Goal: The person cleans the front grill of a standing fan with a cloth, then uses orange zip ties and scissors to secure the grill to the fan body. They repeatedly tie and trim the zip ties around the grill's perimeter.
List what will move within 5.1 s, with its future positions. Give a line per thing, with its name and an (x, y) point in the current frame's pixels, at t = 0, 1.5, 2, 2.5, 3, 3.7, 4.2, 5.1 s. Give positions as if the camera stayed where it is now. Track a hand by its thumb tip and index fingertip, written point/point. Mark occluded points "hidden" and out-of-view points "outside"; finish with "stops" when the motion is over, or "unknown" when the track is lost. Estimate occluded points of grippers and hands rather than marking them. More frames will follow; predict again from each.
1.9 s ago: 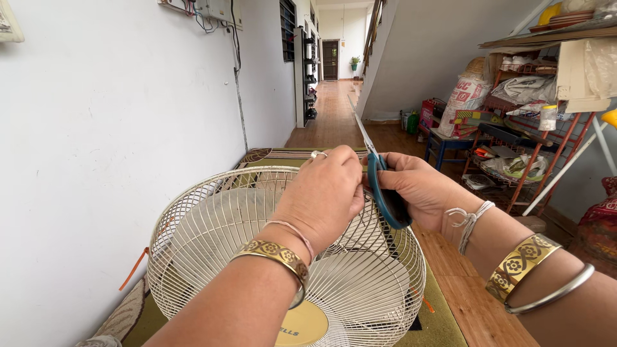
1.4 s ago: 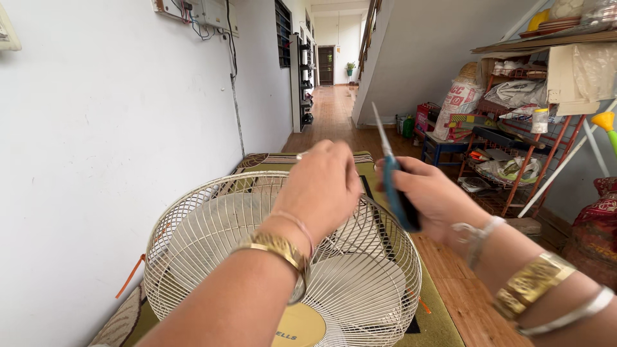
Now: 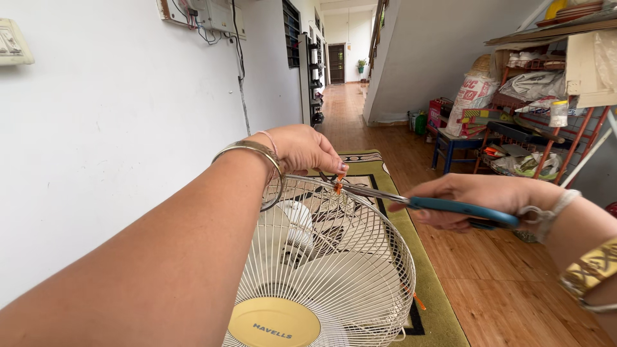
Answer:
teal-handled scissors: (419, 203) (390, 187) (391, 189) (361, 139) (274, 174) (307, 181) (421, 210) (399, 174)
white fan with round wire grill: (294, 275) (294, 275) (294, 275) (294, 275) (306, 280) (296, 286) (289, 284) (252, 292)
orange zip tie: (119, 280) (119, 280) (119, 280) (119, 280) (119, 280) (149, 280) (170, 216) (287, 181)
left hand: (347, 172)/(339, 170) (341, 171)/(338, 171) (344, 159)/(338, 158) (287, 230)/(284, 221) (139, 291)/(132, 302) (160, 293)/(169, 287) (175, 224)/(174, 223) (282, 162)/(284, 171)
right hand: (422, 223)/(392, 212) (390, 199)/(375, 204) (386, 209)/(382, 210) (335, 154)/(348, 151) (247, 192)/(284, 166) (278, 195)/(323, 170) (388, 205)/(419, 212) (370, 173)/(383, 176)

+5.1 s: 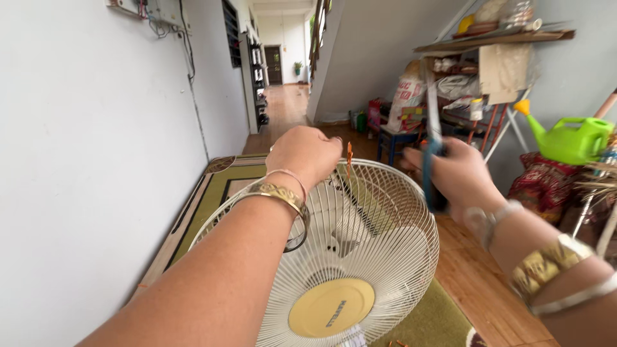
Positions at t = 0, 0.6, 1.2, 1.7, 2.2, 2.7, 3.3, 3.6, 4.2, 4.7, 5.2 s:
teal-handled scissors: (435, 149) (367, 140) (370, 133) (377, 141) (374, 130) (389, 123) (465, 246) outside (449, 326) (470, 266) outside
white fan with round wire grill: (323, 260) (328, 242) (328, 242) (328, 242) (328, 242) (328, 242) (328, 242) (318, 241) (330, 247) stops
orange zip tie: (349, 158) (355, 139) (355, 143) (355, 146) (351, 146) (351, 132) (359, 147) (359, 147) (353, 144) (349, 143) (350, 140)
left hand: (336, 143)/(331, 152) (363, 144)/(342, 154) (355, 139)/(350, 144) (363, 141)/(357, 144) (353, 150)/(346, 147) (347, 142)/(343, 143) (435, 182)/(447, 169) (465, 288)/(469, 288) (379, 148)/(376, 114) (338, 122)/(335, 133) (340, 137)/(333, 118)
right hand: (411, 150)/(417, 154) (358, 157)/(361, 154) (366, 157)/(376, 142) (378, 153)/(389, 150) (361, 161)/(374, 136) (357, 129)/(366, 139) (451, 251)/(452, 253) outside (445, 333)/(442, 336) (457, 267)/(466, 262) outside

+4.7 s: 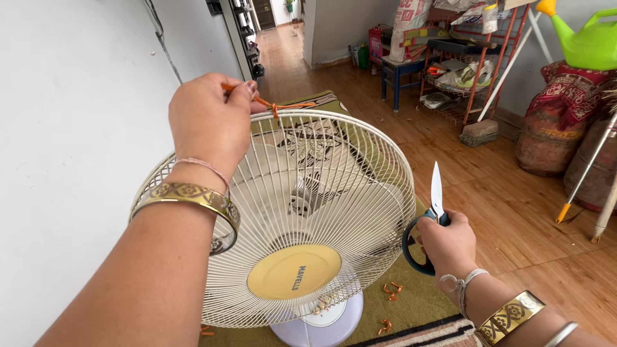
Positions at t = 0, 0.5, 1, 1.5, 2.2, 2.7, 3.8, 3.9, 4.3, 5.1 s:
teal-handled scissors: (433, 221) (416, 299) (419, 320) (405, 335) (342, 322) hidden hidden hidden hidden hidden
orange zip tie: (273, 106) (267, 103) (265, 119) (277, 126) (278, 118) (275, 88) (275, 101) (275, 99) (268, 97) (277, 104)
left hand: (250, 84)/(252, 97) (249, 103)/(239, 80) (272, 115)/(265, 114) (270, 123)/(263, 132) (261, 89)/(267, 87) (281, 99)/(270, 106) (255, 102)/(260, 102) (250, 97)/(252, 99) (253, 109)/(252, 107) (274, 102)/(257, 103)
right hand: (424, 222)/(437, 213) (417, 298)/(416, 306) (420, 313)/(421, 320) (410, 324)/(411, 301) (272, 142)/(262, 112) (271, 114)/(273, 108) (269, 97)/(271, 104) (268, 92)/(271, 98) (272, 81)/(271, 96) (274, 84)/(268, 90)

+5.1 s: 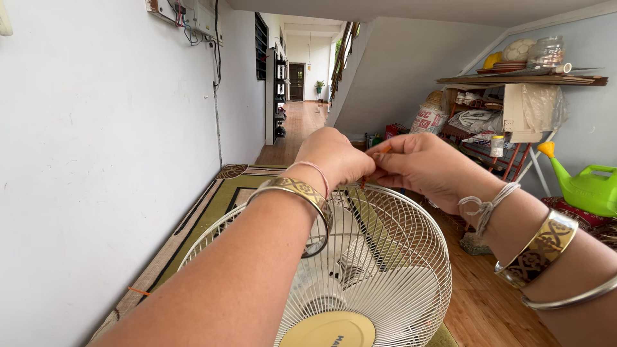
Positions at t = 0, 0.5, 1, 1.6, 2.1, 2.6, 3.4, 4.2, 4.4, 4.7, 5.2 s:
left hand: (368, 171)/(349, 168) (356, 168)/(345, 168) (349, 161)/(343, 173) (336, 181)/(335, 193) (354, 177)/(344, 176) (343, 172)/(342, 176) (347, 195)/(346, 208) (340, 181)/(327, 194) (215, 196)/(204, 182) (187, 241)/(195, 243) (216, 236)/(199, 227)
right hand: (377, 158)/(364, 161) (375, 177)/(371, 155) (368, 175)/(367, 173) (384, 180)/(391, 184) (374, 180)/(372, 182) (356, 158)/(374, 182) (351, 157)/(369, 176) (378, 153)/(388, 169) (407, 195)/(418, 182) (424, 214)/(428, 203) (457, 253)/(455, 241)

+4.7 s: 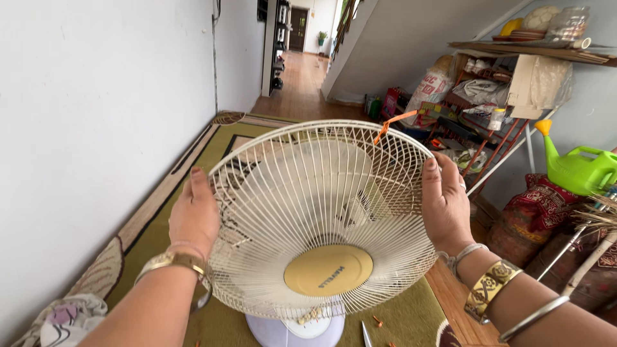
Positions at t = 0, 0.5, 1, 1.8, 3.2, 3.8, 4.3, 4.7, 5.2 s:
teal-handled scissors: (367, 337) (367, 337) outside (457, 274) (437, 153) (434, 152) (451, 163) (478, 184) (444, 168)
white fan with round wire grill: (323, 224) (321, 222) (314, 224) (344, 227) (357, 217) stops
orange zip tie: (388, 124) (388, 124) (388, 124) (388, 124) (364, 132) (356, 140) (374, 127) (374, 124) (364, 125)
left hand: (196, 172)/(200, 177) (228, 166)/(209, 157) (392, 334)/(399, 315) (439, 189)/(449, 170) (384, 116)/(380, 116) (390, 96)/(387, 95) (365, 122)/(349, 128) (358, 116)/(350, 124) (359, 120)/(353, 128)
right hand: (430, 162)/(433, 156) (452, 204)/(450, 195) outside (446, 300)/(458, 290) (428, 166)/(414, 189) (424, 165)/(414, 180) (421, 190)/(423, 199) (476, 175)/(454, 216) (442, 152)/(427, 200)

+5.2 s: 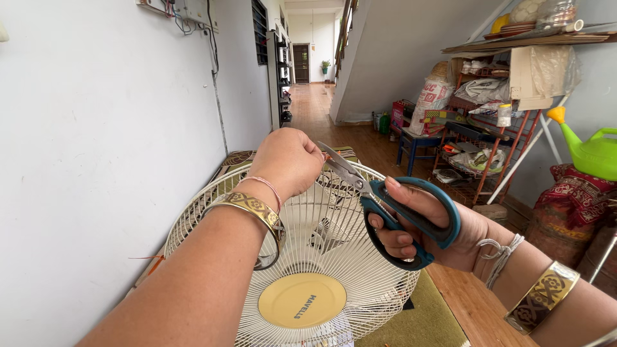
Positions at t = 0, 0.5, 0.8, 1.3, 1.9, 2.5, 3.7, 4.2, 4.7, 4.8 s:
teal-handled scissors: (381, 199) (380, 202) (375, 197) (373, 201) (421, 182) (356, 116) (347, 116) (350, 108) (183, 180) (179, 185)
white fan with round wire grill: (297, 258) (297, 258) (297, 258) (297, 258) (297, 258) (297, 258) (297, 258) (297, 258) (273, 266) (277, 269)
orange zip tie: (326, 157) hidden hidden hidden (333, 157) (335, 159) (343, 162) (326, 166) (305, 171) (305, 171)
left hand: (318, 154)/(316, 162) (328, 157)/(314, 169) (321, 158)/(318, 164) (326, 160)/(329, 165) (384, 264)/(375, 255) (327, 162)/(325, 158) (335, 167)/(332, 156) (321, 162)/(315, 140) (144, 268)/(151, 239) (160, 277)/(159, 250)
right hand: (389, 179)/(384, 227) (388, 187)/(379, 230) (384, 179)/(376, 227) (375, 189)/(379, 229) (406, 189)/(406, 202) (343, 155)/(355, 146) (343, 155)/(350, 143) (340, 145)/(359, 133) (175, 211)/(195, 206) (186, 213)/(209, 204)

